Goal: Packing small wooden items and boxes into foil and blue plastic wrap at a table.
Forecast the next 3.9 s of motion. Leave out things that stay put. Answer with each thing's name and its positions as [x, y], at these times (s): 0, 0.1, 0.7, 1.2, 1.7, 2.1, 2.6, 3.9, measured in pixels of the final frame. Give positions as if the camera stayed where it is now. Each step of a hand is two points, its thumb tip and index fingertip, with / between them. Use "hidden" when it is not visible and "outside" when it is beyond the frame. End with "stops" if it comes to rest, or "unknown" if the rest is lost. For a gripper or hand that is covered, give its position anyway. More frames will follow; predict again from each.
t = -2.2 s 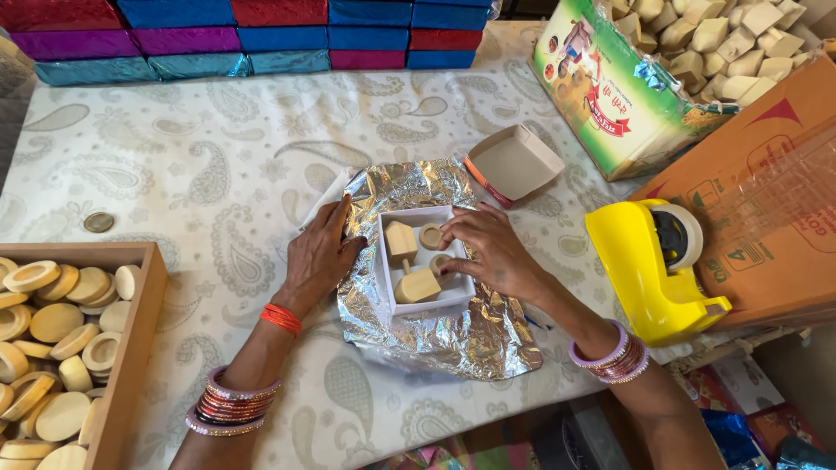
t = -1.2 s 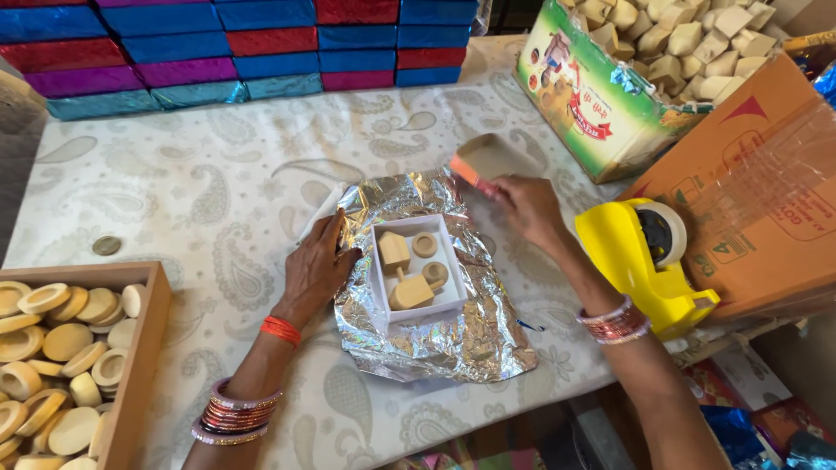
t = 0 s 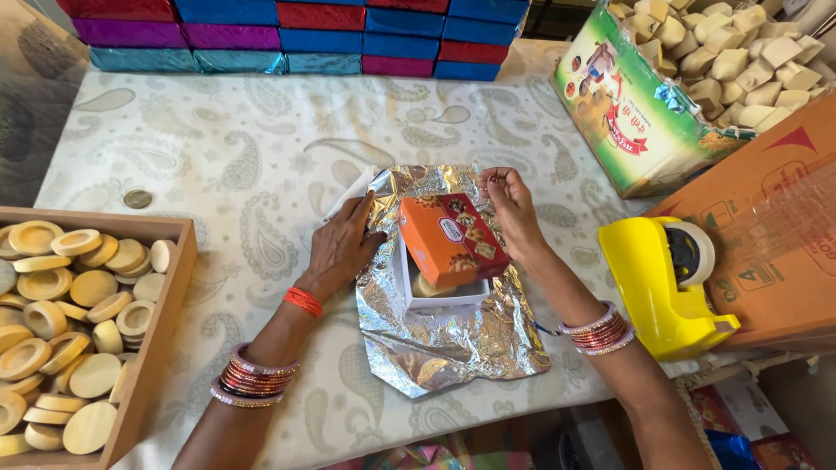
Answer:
orange and red printed box lid: [452, 238] [452, 238] [439, 239] [439, 241] [437, 253] [437, 253] [434, 259] [508, 257]
white cardboard box base: [441, 282] [441, 282] [441, 282] [441, 282] [441, 282] hidden hidden [481, 276]
blue and silver foil sheet: [444, 307] [444, 307] [444, 307] [444, 307] [444, 307] [444, 307] [444, 307] [438, 268]
left hand: [383, 238]/[368, 191] [383, 238]/[368, 191] [382, 238]/[367, 192] [383, 238]/[367, 192] [383, 237]/[367, 192] [381, 238]/[368, 193] [380, 238]/[366, 192] [376, 228]/[376, 174]
right hand: [489, 181]/[484, 177] [493, 187]/[487, 182] [463, 305]/[444, 247] [467, 293]/[444, 257] [463, 306]/[448, 277] [469, 308]/[441, 287] [437, 314]/[429, 280] [490, 298]/[483, 241]

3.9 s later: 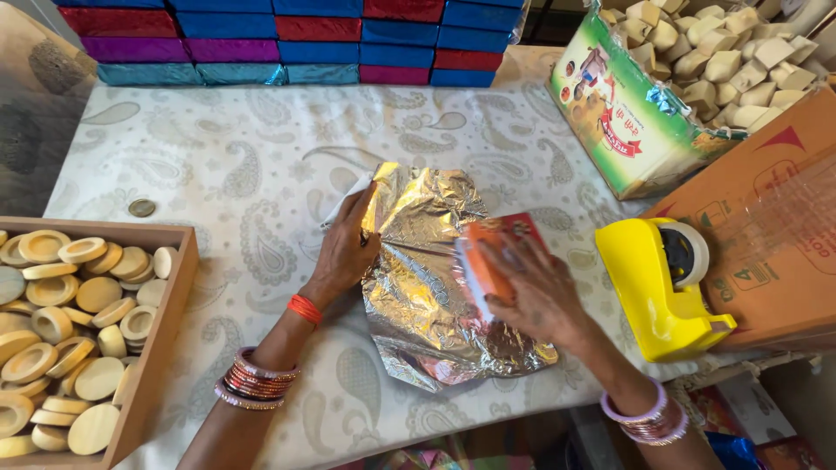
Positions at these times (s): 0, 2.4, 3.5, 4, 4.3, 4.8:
orange and red printed box lid: [503, 261] [433, 289] stops
blue and silver foil sheet: [431, 274] hidden [523, 348] [523, 373] [528, 371] [535, 381]
right hand: [487, 303]/[478, 246] [695, 126]/[678, 106] outside outside outside [640, 340]/[618, 314]

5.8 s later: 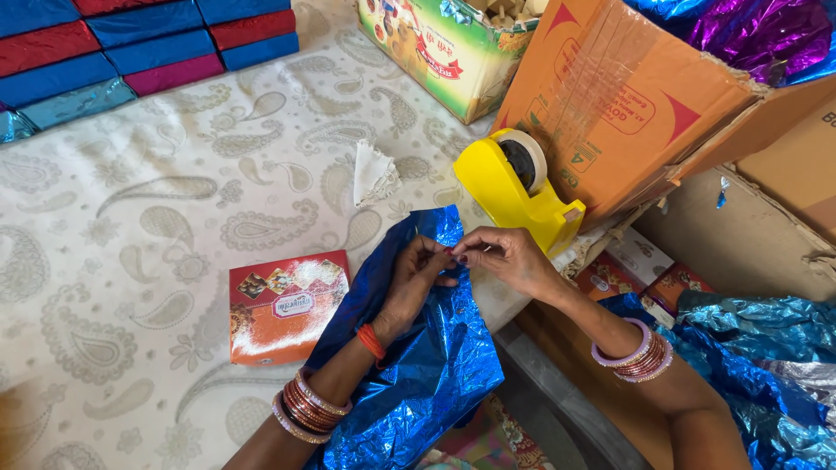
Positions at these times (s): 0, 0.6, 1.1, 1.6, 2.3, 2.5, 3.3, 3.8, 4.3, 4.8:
blue and silver foil sheet: [410, 342] [410, 341] [407, 339] [400, 345] [359, 322] [304, 312] [307, 310] stops
left hand: [447, 252]/[446, 253] [450, 254]/[455, 251] [429, 240]/[436, 244] [422, 232]/[429, 233] [375, 197]/[382, 189] [286, 173]/[310, 172] [245, 174]/[289, 179] stops
right hand: [466, 260]/[455, 251] [468, 246]/[463, 231] [528, 268]/[517, 262] [550, 335]/[537, 315] [552, 341]/[538, 335] [547, 325]/[535, 317] [557, 327]/[557, 327] [560, 325]/[553, 323] [561, 330]/[561, 330] [558, 331]/[559, 334]

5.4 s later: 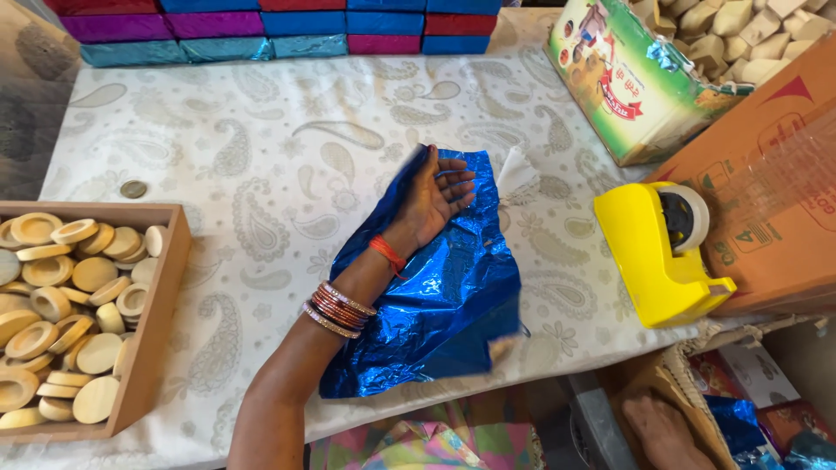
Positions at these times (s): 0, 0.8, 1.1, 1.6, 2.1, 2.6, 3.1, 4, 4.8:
blue and silver foil sheet: [428, 279] [424, 278] [415, 273] [421, 271] [426, 284] [428, 274] [423, 257] [433, 258] [424, 248]
left hand: [430, 148]/[460, 167] [430, 146]/[459, 164] [420, 141]/[452, 159] [400, 132]/[434, 146] [451, 220]/[446, 218] [443, 223]/[432, 222] [420, 214]/[428, 196] [417, 200]/[416, 194] [403, 220]/[398, 218]
right hand: [646, 459]/[638, 452] [551, 265]/[555, 221] [465, 227]/[465, 196] [476, 235]/[472, 201] [490, 229]/[481, 203] [433, 314]/[401, 276] [443, 298]/[427, 257] [442, 326]/[424, 310] [447, 308]/[445, 279]

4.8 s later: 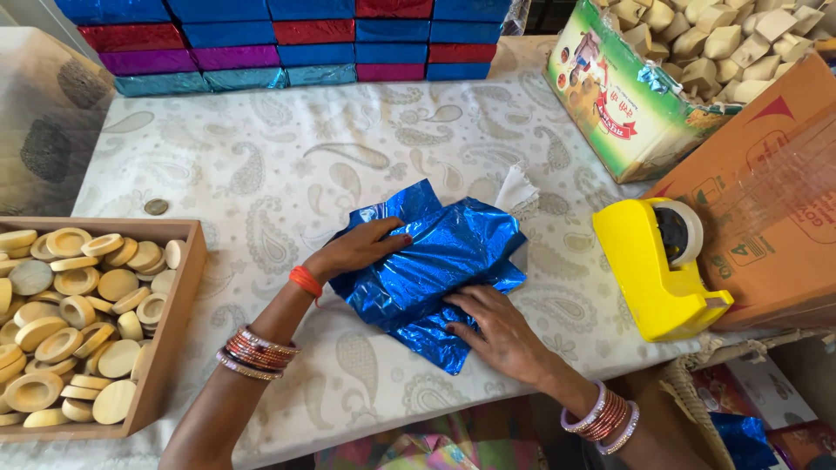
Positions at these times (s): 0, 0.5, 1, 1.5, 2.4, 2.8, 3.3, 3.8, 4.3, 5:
orange and red printed box lid: hidden hidden hidden hidden hidden [436, 290] [458, 282] [454, 299] [441, 303] [441, 303]
white cardboard box base: hidden hidden [416, 242] [418, 250] [429, 250] [434, 249] [447, 247] [445, 260] [441, 257] [427, 256]
blue and silver foil sheet: [428, 268] [435, 250] [438, 281] [451, 276] [435, 271] [430, 277] [432, 281] [435, 282] [432, 274] [431, 287]
left hand: [408, 240]/[404, 239] [405, 274]/[414, 217] [393, 291]/[421, 284] [398, 327]/[428, 303] [420, 363]/[400, 304] [373, 346]/[383, 334] [448, 300]/[429, 218] [420, 306]/[463, 214] [415, 320]/[439, 206] [374, 324]/[380, 220]
right hand: [451, 328]/[449, 299] [467, 301]/[468, 270] [471, 262]/[444, 231] [479, 231]/[477, 190] [478, 264]/[460, 224] [500, 345]/[476, 279] [506, 361]/[499, 340] [508, 361]/[501, 346] [503, 355]/[498, 338] [414, 305]/[402, 235]

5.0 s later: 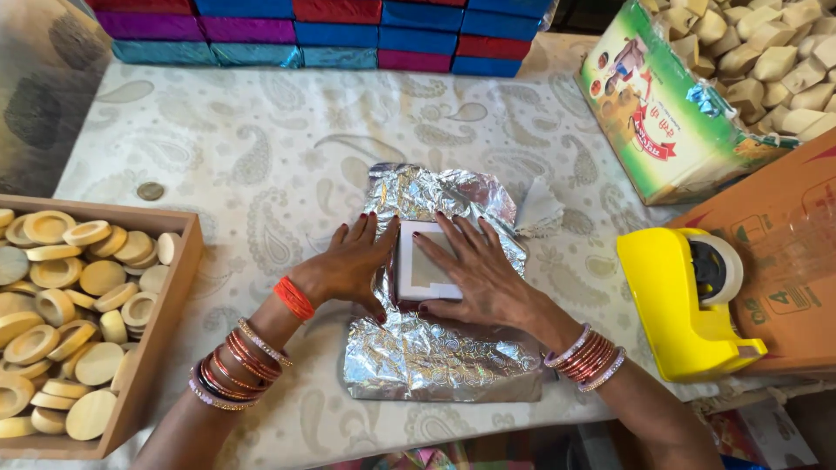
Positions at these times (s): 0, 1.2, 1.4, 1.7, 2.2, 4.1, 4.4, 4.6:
blue and silver foil sheet: [441, 290] [441, 290] [441, 290] [444, 290] [450, 243] hidden hidden hidden
left hand: [381, 327]/[394, 217] [383, 330]/[399, 222] [385, 328]/[401, 220] [381, 325]/[387, 231] [381, 368]/[407, 268] [378, 268]/[382, 244] [382, 267]/[384, 256] [377, 257]/[370, 260]
right hand: [425, 311]/[418, 236] [466, 428]/[456, 365] [470, 414]/[468, 367] [489, 380]/[476, 364] [480, 300]/[475, 288] unknown

